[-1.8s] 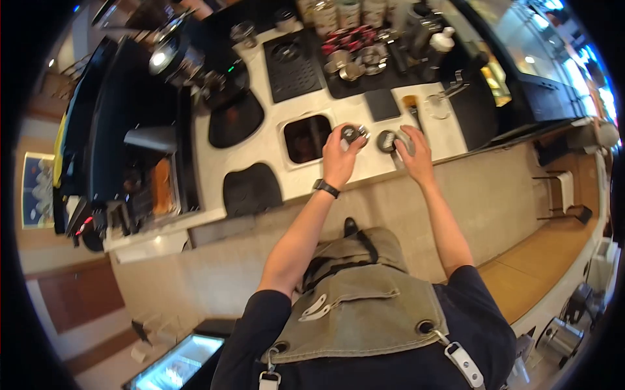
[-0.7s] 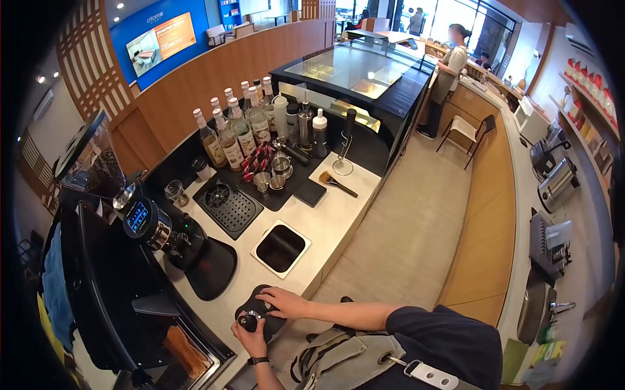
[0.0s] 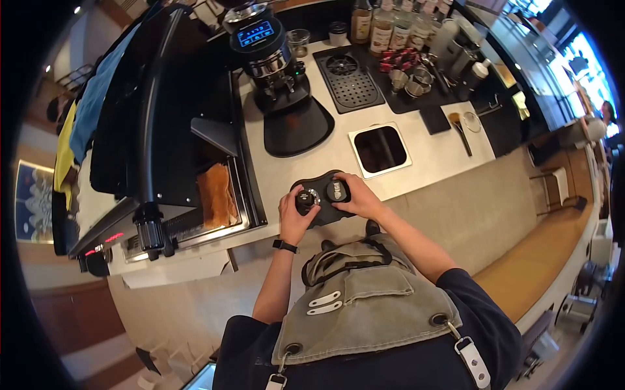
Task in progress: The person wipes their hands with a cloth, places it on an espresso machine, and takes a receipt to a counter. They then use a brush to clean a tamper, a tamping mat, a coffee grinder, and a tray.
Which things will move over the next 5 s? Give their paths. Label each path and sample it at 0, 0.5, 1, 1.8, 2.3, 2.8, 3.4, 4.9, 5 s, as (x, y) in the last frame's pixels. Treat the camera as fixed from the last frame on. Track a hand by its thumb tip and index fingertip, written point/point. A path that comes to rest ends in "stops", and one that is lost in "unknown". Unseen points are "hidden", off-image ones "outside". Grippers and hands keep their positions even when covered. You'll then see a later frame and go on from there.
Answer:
black-handled cleaning brush: (460, 133) (460, 133) (460, 133) (456, 147) (396, 159) (307, 179) (281, 177) (280, 148) (278, 149)
small clear glass cup: (298, 42) (298, 42) (298, 42) (298, 42) (298, 42) (298, 41) (306, 36) (317, 35) (317, 35)
left hand: (317, 208)/(301, 186) (317, 207)/(299, 187) (309, 217)/(292, 197) (439, 160)/(424, 142) (409, 170)/(406, 165) (323, 188)/(318, 178) (299, 183)/(292, 170) (289, 135)/(284, 139) (289, 135)/(284, 140)
right hand: (336, 205)/(337, 175) (339, 203)/(335, 178) (364, 183)/(363, 163) (469, 166)/(466, 164) (399, 136)/(394, 140) (303, 56)/(317, 41) (298, 46)/(315, 37) (269, 18)/(261, 25) (270, 18)/(261, 25)

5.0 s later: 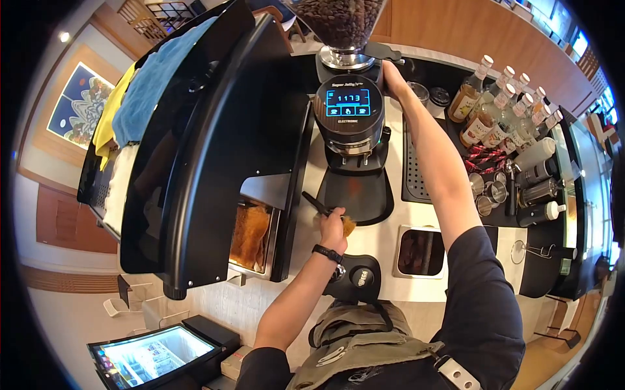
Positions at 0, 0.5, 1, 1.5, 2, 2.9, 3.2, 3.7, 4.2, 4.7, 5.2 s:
black-handled cleaning brush: (328, 213) (326, 203) (329, 195) (325, 207) (334, 206) (395, 313) (376, 207) (341, 187) (356, 175) (340, 172) (363, 169)
black coffee grinder with bean hopper: (350, 111) (355, 111) (361, 102) stops
left hand: (343, 208)/(337, 208) (343, 201)/(339, 204) (347, 191)/(346, 192) (336, 190)/(340, 192) (343, 192)/(342, 193) (373, 315)/(360, 281) (292, 315)/(292, 298) (260, 306)/(263, 292) (265, 303)/(269, 288) (274, 306)/(276, 292) (285, 308)/(287, 293)
right hand: (373, 61)/(360, 65) (383, 57)/(371, 60) (382, 47)/(370, 50) (419, 178)/(418, 174) (388, 206)/(396, 204) (411, 279)/(411, 283) (397, 181)/(393, 187) (363, 163)/(362, 170) (373, 153)/(370, 156) (352, 158)/(354, 164) (365, 150)/(365, 155)

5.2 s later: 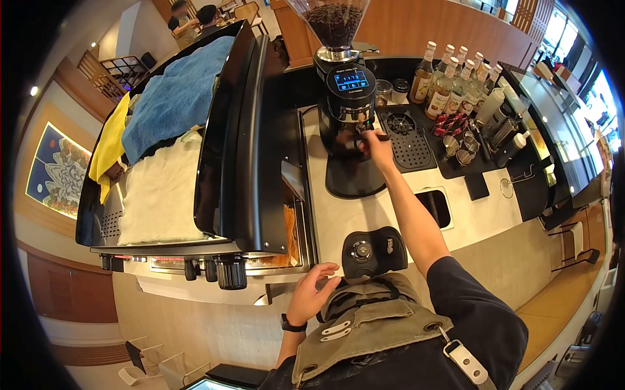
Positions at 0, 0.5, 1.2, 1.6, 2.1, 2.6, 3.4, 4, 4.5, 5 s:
black-handled cleaning brush: (369, 138) (364, 141) (357, 138) (389, 134) (374, 147) (362, 144) (326, 146) (333, 153) (374, 142) (394, 124)
left hand: (340, 280)/(335, 267) (341, 280)/(337, 269) (336, 284)/(333, 273) (317, 304)/(318, 303) (314, 320)/(315, 318) (306, 308)/(307, 307) (312, 318)/(313, 317) (300, 312)/(300, 309) (300, 311)/(301, 309) (305, 315)/(308, 312)
right hand: (361, 132)/(361, 137) (369, 147)/(365, 141) (359, 146)/(359, 135) (382, 136)/(386, 136) (372, 151)/(375, 150) (358, 155)/(360, 148) (321, 153)/(326, 142) (331, 157)/(335, 151) (370, 146)/(372, 147) (395, 123)/(394, 130)

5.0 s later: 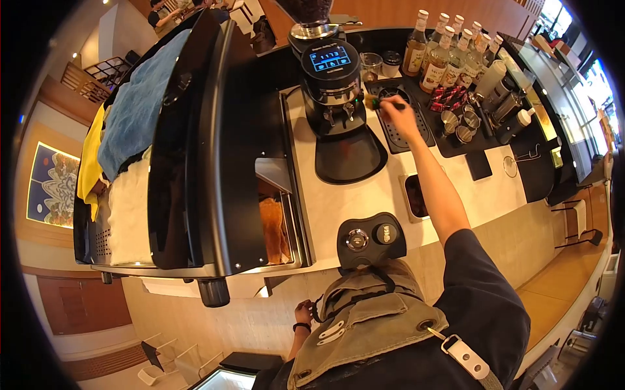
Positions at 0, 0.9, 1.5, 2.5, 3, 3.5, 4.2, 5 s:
black-handled cleaning brush: (385, 102) (350, 141) (359, 140) (358, 144) (362, 142) (454, 239) (460, 282) (506, 175)
left hand: (306, 303)/(309, 300) (332, 305)/(331, 302) (332, 305)/(331, 303) (314, 306)/(313, 304) (306, 312)/(306, 310) (384, 299)/(395, 283) (477, 252)/(483, 250) (469, 209)/(466, 205)
right hand: (386, 101)/(385, 108) (353, 148)/(351, 140) (368, 150)/(365, 144) (360, 154)/(359, 145) (362, 152)/(363, 142) (460, 250)/(459, 245) (464, 284)/(464, 281) (508, 180)/(507, 174)

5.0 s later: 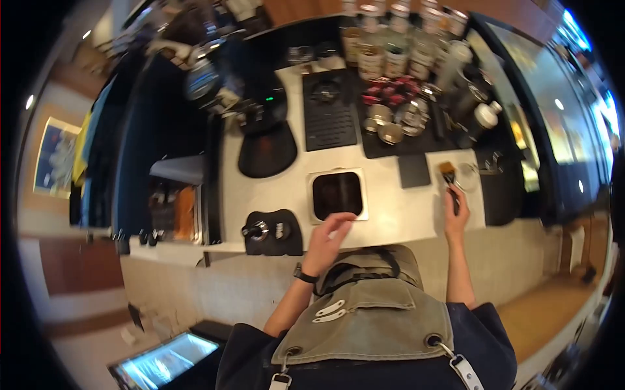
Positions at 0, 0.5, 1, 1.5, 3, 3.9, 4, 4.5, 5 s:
black grinder tray: (267, 152) (267, 152) (267, 152) (273, 151) (271, 262) outside outside outside outside
left hand: (349, 224)/(353, 218) (341, 227)/(342, 217) (241, 164)/(244, 164) (253, 116)/(255, 120) (250, 304)/(248, 287) outside outside outside outside
right hand: (449, 195)/(450, 186) (450, 193)/(454, 186) (440, 195)/(448, 185) (269, 167)/(271, 175) (300, 278)/(313, 288) outside outside outside outside

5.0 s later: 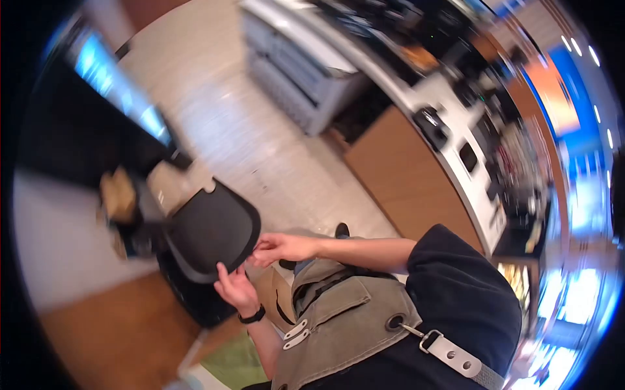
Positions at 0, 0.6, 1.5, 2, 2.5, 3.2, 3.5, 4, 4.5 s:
black-handled cleaning brush: hidden (503, 215) (269, 304) (154, 341) (150, 369) (151, 362) (170, 351) (130, 343) (125, 357)
black grinder tray: (213, 232) (385, 132) (229, 296) (188, 381) (197, 376) outside outside (177, 389) outside
left hand: (217, 266)/(221, 254) (361, 149)/(352, 139) (212, 325)/(208, 307) (182, 387)/(192, 378) (187, 387)/(192, 374) outside outside outside outside
right hand: (257, 255)/(250, 252) (497, 222)/(498, 228) (280, 301)/(266, 295) (179, 349)/(167, 352) (160, 372)/(154, 372) (155, 367)/(153, 361) (176, 353)/(170, 349) (132, 346)/(128, 345) (128, 359)/(123, 354)

